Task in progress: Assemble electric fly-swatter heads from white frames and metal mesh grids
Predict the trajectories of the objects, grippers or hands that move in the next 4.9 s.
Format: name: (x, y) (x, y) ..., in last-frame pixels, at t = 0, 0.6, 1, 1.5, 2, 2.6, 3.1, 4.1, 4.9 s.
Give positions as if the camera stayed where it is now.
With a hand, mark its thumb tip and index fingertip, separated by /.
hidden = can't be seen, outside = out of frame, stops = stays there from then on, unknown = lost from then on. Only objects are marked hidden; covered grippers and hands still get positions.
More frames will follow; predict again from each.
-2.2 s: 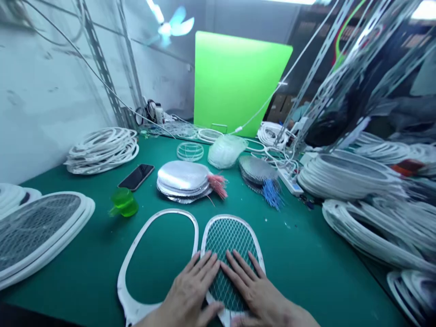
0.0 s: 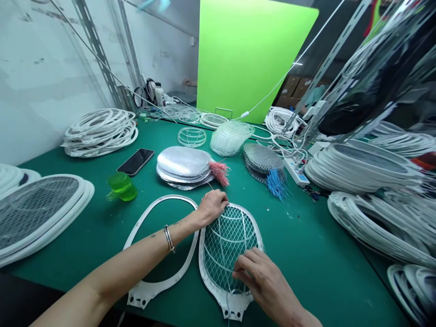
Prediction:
left hand: (226, 202)/(226, 204) (227, 203)/(227, 204) (228, 203)/(228, 203) (228, 203)/(228, 202) (228, 203)/(228, 203) (228, 202)/(227, 202) (233, 202)/(227, 200) (216, 292)/(230, 290) (221, 293)/(228, 292)
right hand: (235, 269)/(240, 278) (234, 270)/(238, 277) (237, 269)/(237, 275) (234, 249)/(238, 254) (236, 204)/(238, 206) (238, 204)/(235, 205) (243, 210)/(234, 205) outside/(235, 307) (246, 325)/(234, 307)

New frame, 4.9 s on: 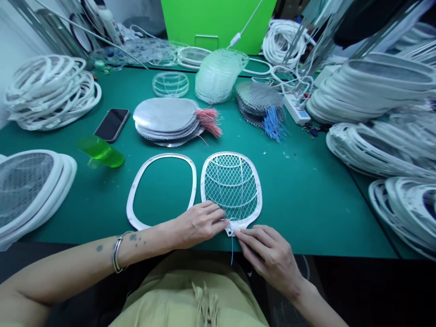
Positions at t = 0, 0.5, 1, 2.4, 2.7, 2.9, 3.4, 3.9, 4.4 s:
white oval swatter frame: (162, 192) (162, 192) (162, 192) (188, 192) (194, 182) stops
translucent ribbed plastic spacer: (232, 186) (284, 188) stops
left hand: (222, 225)/(228, 223) (218, 233)/(235, 222) (214, 217)/(231, 211) (218, 199)/(224, 175) (224, 164)/(230, 176) (272, 99)/(267, 110) unknown
right hand: (245, 241)/(234, 231) (243, 239)/(235, 225) (243, 236)/(232, 224) (285, 101)/(289, 102) (285, 96)/(285, 100) (283, 95)/(282, 100) (281, 99)/(280, 103) (285, 94)/(282, 99) (289, 88)/(283, 91)

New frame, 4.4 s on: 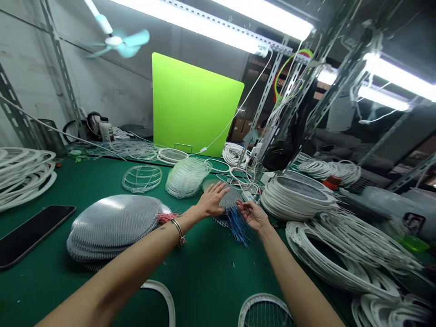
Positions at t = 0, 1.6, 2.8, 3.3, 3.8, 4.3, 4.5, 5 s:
diamond metal mesh with blue wire: (223, 193) (225, 191) (217, 201) (221, 203) (229, 202) (249, 206) (250, 209) outside
left hand: (224, 203)/(228, 190) (215, 173)/(213, 168) (200, 168)/(200, 169) unknown

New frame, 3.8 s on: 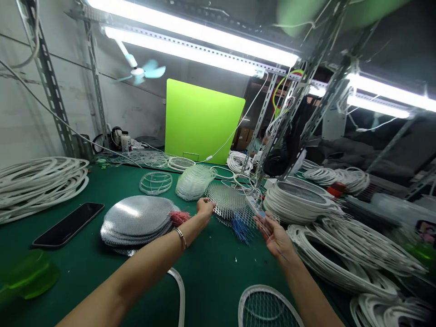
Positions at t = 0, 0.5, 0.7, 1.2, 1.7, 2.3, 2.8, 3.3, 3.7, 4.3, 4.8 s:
diamond metal mesh with blue wire: (232, 203) (250, 206) (249, 207) (214, 300) outside outside outside (162, 311) outside outside outside
left hand: (215, 197)/(212, 197) (216, 197)/(212, 197) (219, 192)/(214, 192) outside/(141, 291) outside outside outside outside/(112, 314) outside/(115, 312) outside/(112, 315) outside/(113, 308)
right hand: (263, 216)/(265, 211) (263, 217)/(264, 210) (266, 219)/(266, 210) outside/(238, 305) outside outside/(188, 318) outside/(182, 318) outside/(174, 316) outside outside outside

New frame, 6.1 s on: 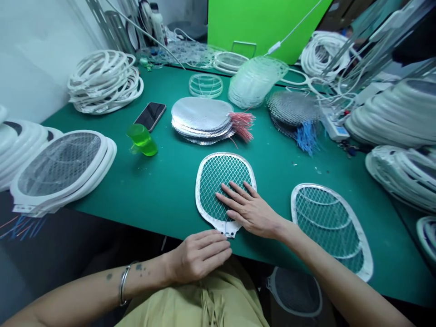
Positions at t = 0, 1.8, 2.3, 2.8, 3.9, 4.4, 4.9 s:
translucent ribbed plastic spacer: (206, 84) (206, 84) (201, 79) (199, 62) (234, 191) stops
left hand: (223, 258)/(234, 254) (219, 204)/(224, 179) (225, 166)/(239, 160) (218, 198)/(224, 181) (231, 150)/(228, 152) stops
right hand: (228, 215)/(217, 194) (234, 150)/(235, 154) (200, 83)/(205, 80) (210, 71)/(219, 76) (247, 211)/(247, 219) (243, 213)/(244, 221) (238, 152)/(244, 154)

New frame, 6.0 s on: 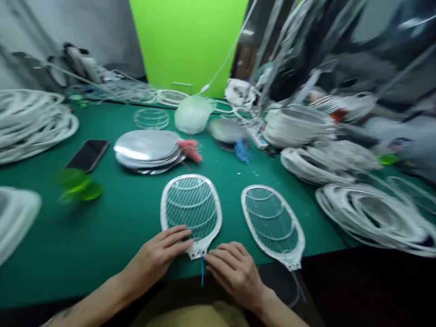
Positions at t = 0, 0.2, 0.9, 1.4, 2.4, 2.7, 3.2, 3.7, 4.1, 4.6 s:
translucent ribbed plastic spacer: (191, 208) (191, 209) (193, 208) (194, 208) (204, 212) stops
fine silver mesh with red wire: hidden hidden (149, 145) (149, 145) (149, 145) (149, 145) (148, 145) (139, 139) (194, 195) (205, 213)
left hand: (176, 251)/(194, 247) (183, 248)/(190, 242) (179, 245)/(189, 245) (176, 248)/(190, 245) (178, 221)/(181, 200) (157, 145)/(155, 141) (160, 147)/(156, 140) (149, 144)/(152, 134) (174, 209)/(193, 200) (186, 231)/(204, 219)
right hand: (213, 268)/(207, 263) (213, 266)/(202, 259) (210, 262)/(200, 257) (206, 259)/(200, 257) (213, 250)/(197, 249) (194, 185)/(194, 185) (174, 144)/(180, 143) unknown

